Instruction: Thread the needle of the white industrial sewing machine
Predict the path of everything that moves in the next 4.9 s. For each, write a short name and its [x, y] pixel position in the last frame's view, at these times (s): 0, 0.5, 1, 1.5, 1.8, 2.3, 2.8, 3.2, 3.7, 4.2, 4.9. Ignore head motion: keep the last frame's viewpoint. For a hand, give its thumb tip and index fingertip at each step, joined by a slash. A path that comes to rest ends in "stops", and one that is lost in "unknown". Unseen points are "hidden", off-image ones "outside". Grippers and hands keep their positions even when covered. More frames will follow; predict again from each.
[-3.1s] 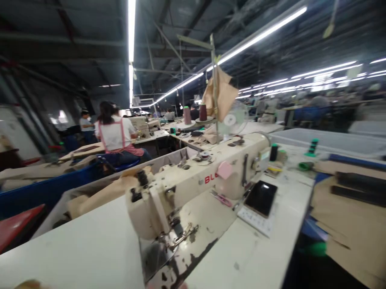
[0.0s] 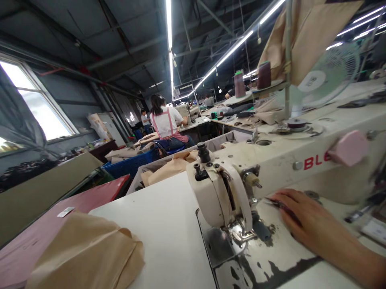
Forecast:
pink thread snips: [285, 208] [290, 211] [289, 208] [300, 214] [300, 215] [298, 215] [295, 211] [292, 210] [291, 210] [288, 210] [294, 208]
thin sewing thread: hidden hidden [226, 244] [224, 229] [223, 229] [225, 228] [225, 229] [224, 229] [225, 228] [226, 228] [228, 230]
right hand: [281, 210]/[271, 200] [283, 210]/[275, 203] [283, 211]/[274, 203] [283, 211]/[274, 204] [284, 211]/[276, 205] [282, 211]/[275, 205] [283, 212]/[276, 206] [283, 211]/[276, 206] [285, 212]/[275, 206] [284, 212]/[274, 207] [231, 234]/[236, 243]

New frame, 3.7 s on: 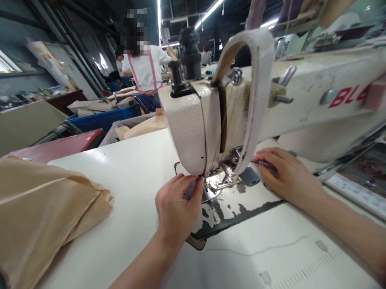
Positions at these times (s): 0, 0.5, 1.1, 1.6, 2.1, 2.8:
thin sewing thread: [201, 177] [203, 178] [204, 179] [205, 177] [240, 231] [204, 185]
right hand: [262, 166]/[254, 162] [262, 166]/[253, 162] [208, 182]/[210, 190] [209, 180]/[217, 191] [249, 235]/[258, 250] [226, 174]/[224, 179]

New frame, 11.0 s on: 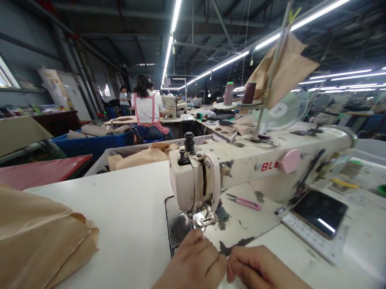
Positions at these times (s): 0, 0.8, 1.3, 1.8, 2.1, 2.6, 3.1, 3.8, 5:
pink thread snips: [244, 202] [241, 254] [238, 225] [255, 210] stops
thin sewing thread: [227, 258] [219, 250] [193, 222] [191, 220] [191, 219] [190, 219] [191, 217] [193, 222] [191, 219]
left hand: [225, 258]/[222, 268] [214, 253]/[219, 260] [191, 232]/[195, 242] [187, 223]/[191, 233] [188, 223]/[194, 229] [187, 224]/[192, 231] [187, 224]/[192, 231] [191, 226]/[196, 231] [188, 223]/[192, 230]
right hand: [233, 267]/[233, 287] [239, 259]/[231, 254] [237, 228]/[237, 228] unknown

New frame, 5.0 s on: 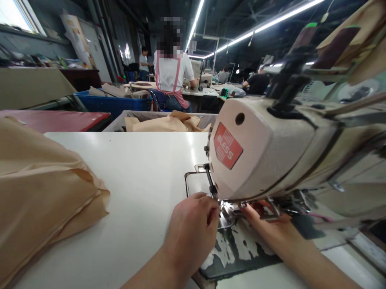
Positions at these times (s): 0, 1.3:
right hand: [241, 205]/[245, 217] [238, 205]/[237, 205]

